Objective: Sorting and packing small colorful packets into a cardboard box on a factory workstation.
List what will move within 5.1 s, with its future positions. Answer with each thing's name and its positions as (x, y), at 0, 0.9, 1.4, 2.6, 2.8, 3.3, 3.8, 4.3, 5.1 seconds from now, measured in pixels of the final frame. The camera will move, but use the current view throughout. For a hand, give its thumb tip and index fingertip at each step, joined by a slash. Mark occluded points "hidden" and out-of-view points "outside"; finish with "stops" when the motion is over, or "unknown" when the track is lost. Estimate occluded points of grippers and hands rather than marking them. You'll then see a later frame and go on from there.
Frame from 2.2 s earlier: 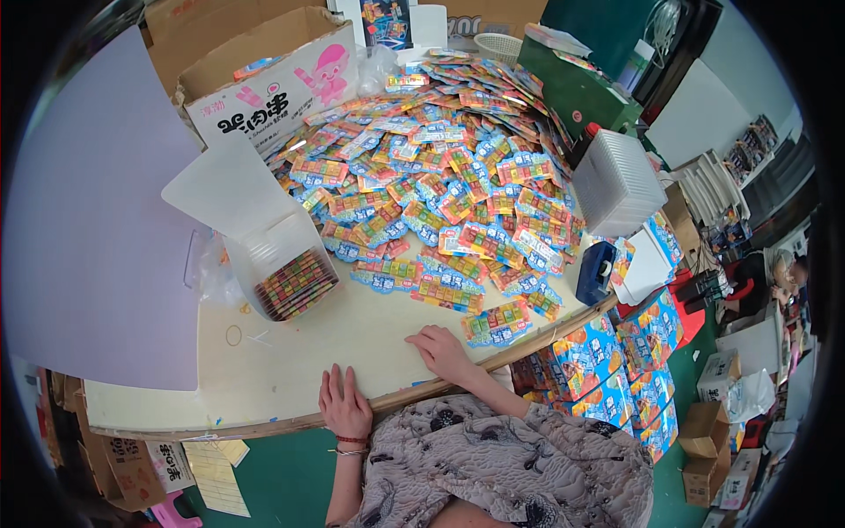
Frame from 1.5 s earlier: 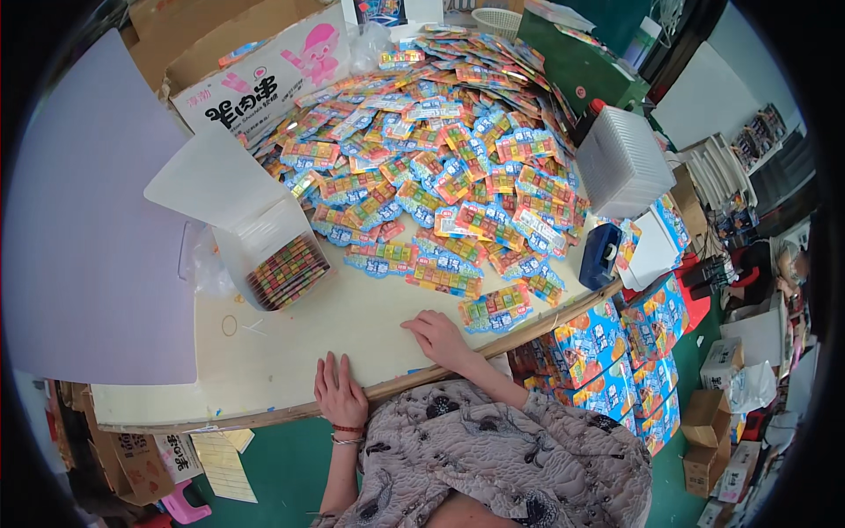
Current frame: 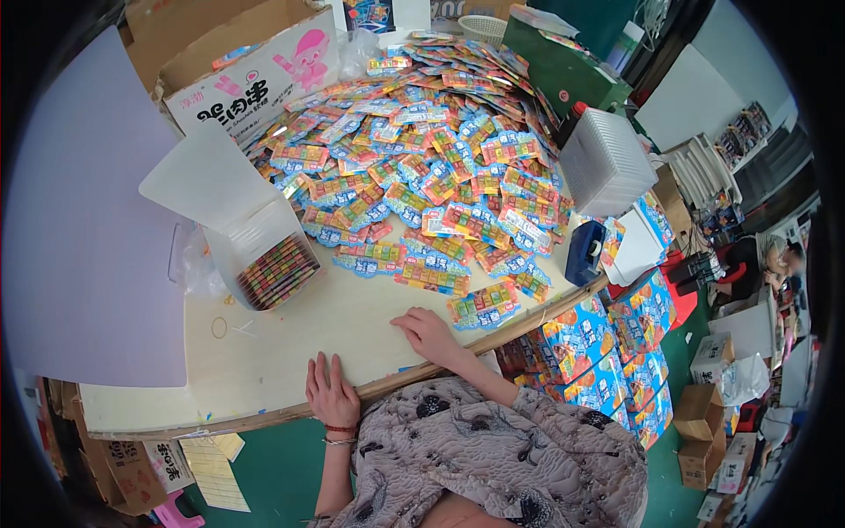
stack of colorful candy packets: hidden hidden hidden (542, 216) (532, 218) (531, 195) (517, 193) (522, 179) (463, 215)
left hand: (339, 382)/(335, 356) (342, 384)/(336, 359) (339, 387)/(335, 362) (340, 386)/(338, 364) (337, 390)/(335, 366) (334, 392)/(330, 367) (339, 393)/(332, 365) (339, 393)/(333, 365) (371, 341)/(352, 301)
right hand: (404, 329)/(395, 324) (405, 332)/(398, 327) (490, 279)/(488, 263) (543, 217)/(539, 216) (535, 217)/(540, 218) (526, 195)/(529, 207) (513, 196)/(534, 212) (523, 174)/(530, 189) (472, 234)/(474, 211)

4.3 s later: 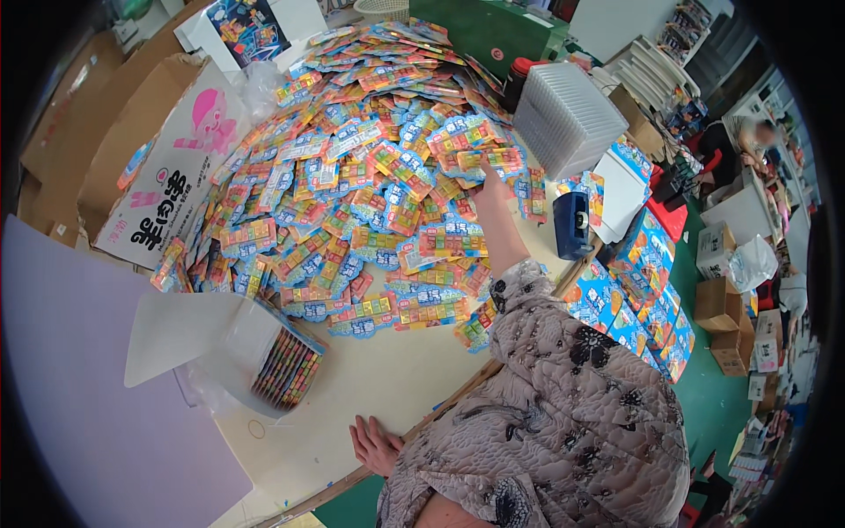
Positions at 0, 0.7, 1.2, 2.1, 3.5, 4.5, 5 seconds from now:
stack of colorful candy packets: (481, 161) (436, 237) (411, 344) (417, 360) (418, 363) (422, 366) (428, 379)
colorful candy packet: (453, 242) (453, 242) (453, 242) (453, 242) (499, 229) hidden hidden
left hand: (385, 438)/(369, 419) (395, 394)/(363, 373) (414, 376)/(365, 340) (411, 375)/(381, 356) (411, 384)/(394, 363) (413, 389)/(403, 367) (415, 385)/(369, 356)
right hand: (480, 158)/(492, 166) (452, 257)/(445, 226) (436, 347)/(406, 316) (416, 323)/(419, 323) (508, 231)/(510, 227) (509, 259)/(513, 251) (403, 364)/(399, 353)

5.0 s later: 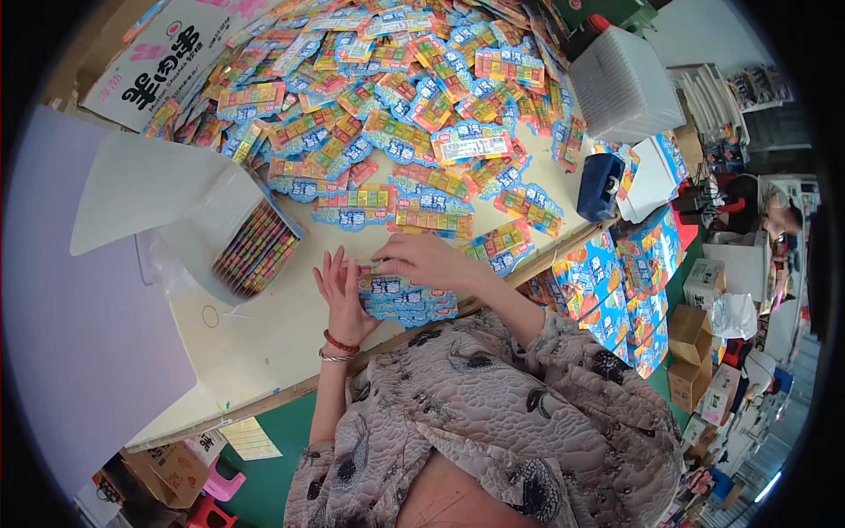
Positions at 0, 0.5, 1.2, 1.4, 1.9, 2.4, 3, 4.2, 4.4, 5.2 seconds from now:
stack of colorful candy packets: (407, 296) (394, 267) (414, 263) (415, 266) (417, 263) (414, 261) (416, 286) (407, 268) stops
candy packet with white label: (471, 143) (471, 143) (454, 170) (454, 170) hidden hidden hidden hidden hidden hidden
left hand: (389, 299)/(348, 255) (383, 281)/(370, 236) (396, 286)/(384, 246) (394, 290)/(385, 253) (396, 288)/(387, 250) (389, 284)/(384, 242) (389, 307)/(385, 269) (409, 301)/(347, 245) (406, 300)/(362, 253) (404, 303)/(373, 249)
right hand: (384, 272)/(382, 259) (390, 255)/(389, 236) (478, 164)/(468, 142) (469, 159)/(453, 152) (413, 132)/(412, 118) (438, 140)/(421, 127) (446, 204)/(426, 215) (386, 221)/(382, 223) (432, 117)/(450, 103) (521, 74)/(530, 53)

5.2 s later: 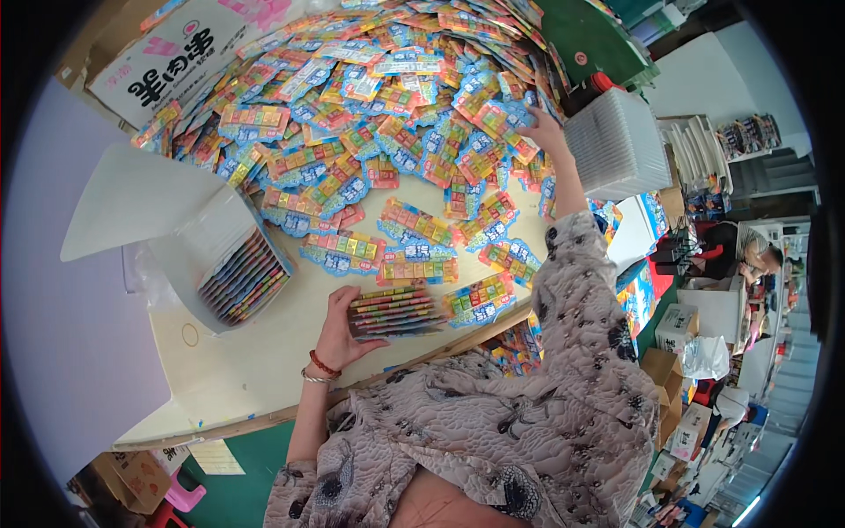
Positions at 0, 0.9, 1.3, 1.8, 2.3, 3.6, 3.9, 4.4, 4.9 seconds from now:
stack of colorful candy packets: (395, 313) (391, 314) (361, 322) (362, 322) stops
left hand: (384, 344)/(359, 289) (388, 345)/(329, 280) (368, 356)/(307, 303) (366, 353)/(319, 306) unknown
right hand: (517, 126)/(528, 106) (446, 281)/(424, 259) (405, 288)/(384, 268) (396, 288)/(377, 274) (395, 284)/(380, 272) (417, 307)/(395, 265) (424, 286)/(396, 266) (407, 290)/(392, 273) (409, 289)/(394, 272)

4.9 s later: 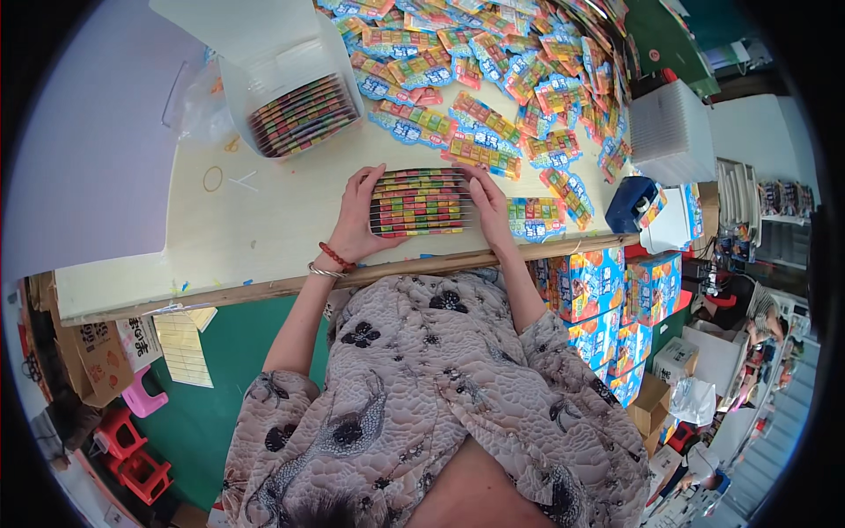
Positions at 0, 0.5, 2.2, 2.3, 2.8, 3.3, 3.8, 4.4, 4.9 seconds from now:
stack of colorful candy packets: (420, 202) (416, 202) (417, 204) (417, 203) (415, 202) (414, 205) (330, 112) (288, 61) (291, 62)
left hand: (404, 236)/(382, 166) (404, 236)/(380, 165) (407, 239)/(364, 157) (407, 239)/(367, 158) (406, 239)/(388, 172) (397, 244)/(390, 181) (306, 140)/(305, 81) (276, 94)/(272, 28) (278, 88)/(264, 42)
right hand: (473, 180)/(460, 164) (472, 182)/(461, 166) (460, 192)/(459, 159) (461, 192)/(460, 159) (451, 231)/(434, 155) (451, 228)/(429, 161) (383, 128)/(353, 53) (326, 76)/(288, 19) (310, 76)/(270, 44)

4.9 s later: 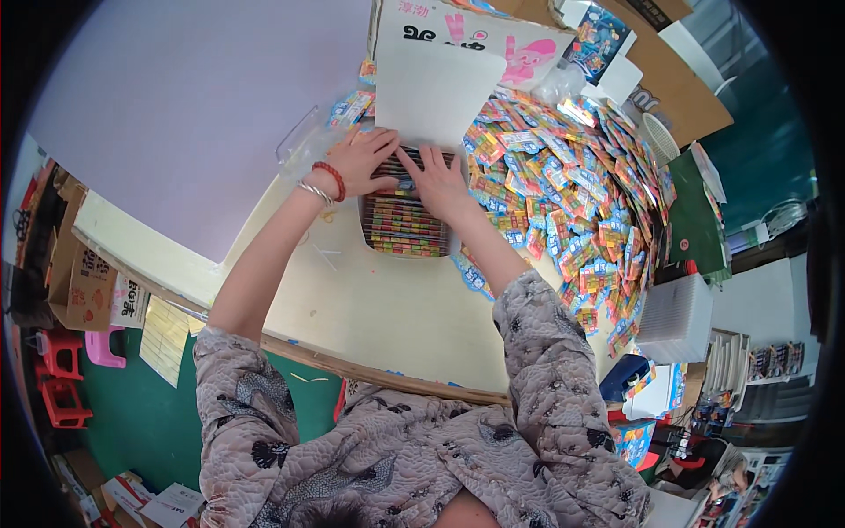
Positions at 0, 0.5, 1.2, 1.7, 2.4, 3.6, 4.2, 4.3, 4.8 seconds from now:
white and blue lidded cardboard box: (409, 202) (411, 205) (394, 307) (393, 312) (401, 311) (419, 297) (417, 292) (419, 289) (424, 273)
stack of colorful candy packets: (411, 170) (411, 169) (411, 261) (413, 268) (415, 278) (416, 260) (412, 258) (410, 252) (410, 231)
left hand: (392, 188)/(398, 138) (385, 186)/(371, 148) (344, 286)/(335, 255) (344, 302)/(349, 270) (371, 327)/(359, 286) (419, 350)/(424, 324) (414, 357)/(417, 328) (427, 357)/(427, 325) (365, 217)/(350, 185)
right hand: (418, 190)/(403, 145) (449, 186)/(473, 150) (450, 261)/(448, 243) (407, 230)/(404, 226) (368, 268)/(369, 258) (444, 300)/(453, 290) (441, 268)/(460, 250) (446, 247)/(454, 235) (436, 262)/(468, 231)

